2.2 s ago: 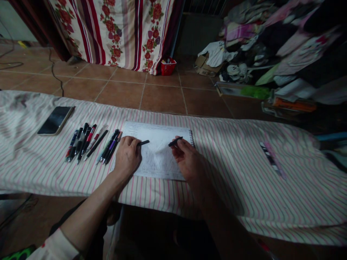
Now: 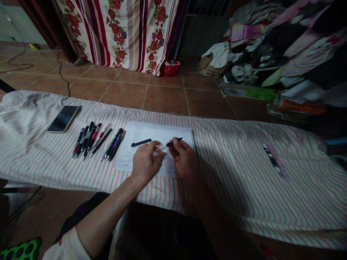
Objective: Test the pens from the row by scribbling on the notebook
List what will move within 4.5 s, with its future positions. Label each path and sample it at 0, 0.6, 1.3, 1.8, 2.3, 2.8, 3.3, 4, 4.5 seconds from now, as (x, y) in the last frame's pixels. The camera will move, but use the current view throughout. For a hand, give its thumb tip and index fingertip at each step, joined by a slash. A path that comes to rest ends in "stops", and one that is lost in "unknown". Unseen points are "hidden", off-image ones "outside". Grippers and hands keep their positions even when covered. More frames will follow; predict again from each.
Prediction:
black pen grip and tip section: (174, 142) (175, 143) (173, 144) (177, 142) (181, 140) (183, 139) (185, 139) (181, 140) (180, 142)
thin clear pen refill: (163, 147) (165, 148) (161, 148) (163, 148) (162, 148) (159, 148) (156, 148) stops
left hand: (161, 152)/(160, 146) (163, 150)/(163, 152) (162, 150)/(161, 153) (160, 150)/(161, 154) (158, 151)/(158, 154) (155, 151)/(155, 153) (154, 150)/(154, 151) (154, 149)/(153, 149) (155, 150)/(154, 147)
right hand: (174, 140)/(174, 140) (175, 141)/(176, 141) (172, 143)/(172, 140) (177, 141)/(176, 137) (181, 140)/(181, 136) (183, 139)/(185, 137) (185, 137)/(186, 139) (183, 139)/(182, 135) (183, 139)/(182, 139)

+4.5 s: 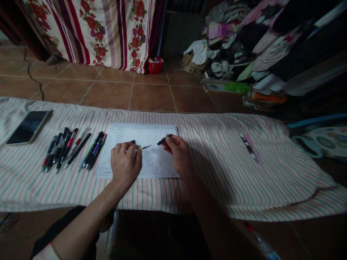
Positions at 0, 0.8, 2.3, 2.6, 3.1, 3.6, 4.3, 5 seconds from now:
black pen grip and tip section: (164, 140) (157, 146) (166, 146) (166, 146) (164, 148) stops
thin clear pen refill: (140, 149) (148, 153) (140, 150) (140, 150) (140, 150) (140, 150) (140, 150) (149, 140)
left hand: (139, 151)/(138, 148) (154, 152)/(153, 149) (129, 146)/(132, 145) (121, 145)/(123, 144) (122, 147)/(125, 143) (119, 148)/(123, 145) (120, 148)/(123, 144) (122, 147)/(124, 143)
right hand: (166, 137)/(166, 137) (159, 144)/(158, 140) (165, 140)/(172, 138) (165, 139)/(170, 139) (163, 140)/(167, 140) (163, 139)/(164, 137) (144, 148)/(141, 150) (155, 144)/(151, 142)

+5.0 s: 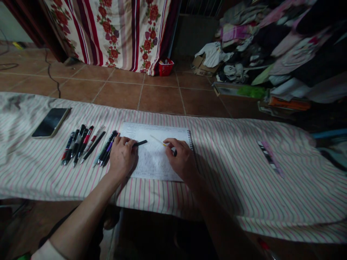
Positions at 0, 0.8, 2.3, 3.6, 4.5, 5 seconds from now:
black pen barrel: (138, 144) (138, 143) (151, 147) (157, 148) (145, 143) (145, 150)
thin clear pen refill: (162, 142) (171, 138) (173, 142) (171, 143) (180, 140) (180, 141)
left hand: (135, 147)/(136, 143) (135, 146)/(136, 144) (148, 149)/(151, 147) (153, 152)/(155, 149) (142, 147)/(145, 144) (144, 148)/(150, 147)
right hand: (168, 146)/(164, 144) (170, 143)/(169, 139) (183, 137)/(178, 138) (173, 140)/(172, 138) (188, 138)/(187, 137) (188, 139)/(187, 139)

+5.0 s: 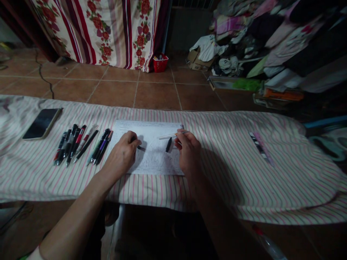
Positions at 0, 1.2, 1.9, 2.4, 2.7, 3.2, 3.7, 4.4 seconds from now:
black pen barrel: (137, 146) (130, 141) (129, 141) (132, 143) (130, 141) (130, 144) (129, 144) (124, 142)
thin clear pen refill: (172, 136) (165, 141) stops
left hand: (135, 144)/(142, 143) (134, 143)/(134, 136) (135, 145)/(135, 144) (136, 145)/(136, 145) (136, 145)/(135, 143) (134, 146)/(134, 146) (133, 147)/(133, 147) (132, 145)/(128, 142)
right hand: (178, 133)/(178, 133) (172, 133)/(169, 137) stops

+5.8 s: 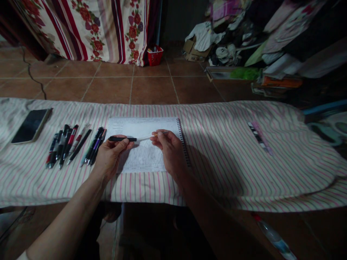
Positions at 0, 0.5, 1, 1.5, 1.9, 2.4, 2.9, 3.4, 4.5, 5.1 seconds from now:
black pen barrel: (123, 139) (124, 139) (125, 138) (130, 138) (132, 141) (133, 144) (136, 146) (142, 146) (145, 146) (136, 142)
thin clear pen refill: (151, 137) (150, 137) (151, 136) (149, 137) (149, 138) (150, 139) (151, 140) (155, 140) (157, 141) (147, 134)
left hand: (130, 140)/(125, 138) (131, 140)/(126, 137) (132, 139)/(127, 137) (136, 139)/(132, 136) (139, 143)/(137, 138) (136, 144)/(140, 141) (141, 149)/(147, 143) (148, 147)/(152, 143) (156, 143)/(157, 140) (147, 138)/(145, 138)
right hand: (159, 131)/(157, 132) (157, 131)/(156, 133) (155, 132)/(155, 134) (153, 133)/(153, 134) (153, 134)/(153, 136) (152, 135)/(152, 137) (152, 135)/(151, 139) (157, 135)/(156, 139) (160, 136)/(160, 142) (171, 131)/(171, 133)

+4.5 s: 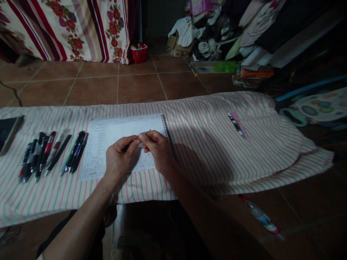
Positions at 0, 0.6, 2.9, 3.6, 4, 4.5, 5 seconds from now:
black pen barrel: (127, 146) (118, 142) hidden (134, 147) stops
black pen grip and tip section: hidden (149, 138) (158, 129) (154, 131) (150, 133) stops
thin clear pen refill: (139, 139) (128, 133) hidden (144, 140) (142, 140) hidden hidden
left hand: (139, 142)/(140, 139) (128, 137)/(128, 138) unknown
right hand: (140, 134)/(142, 140) (153, 128)/(154, 129) (158, 125)/(158, 127) (153, 128)/(152, 128) (149, 131)/(149, 130) (145, 133)/(146, 132) (146, 134)/(147, 133)

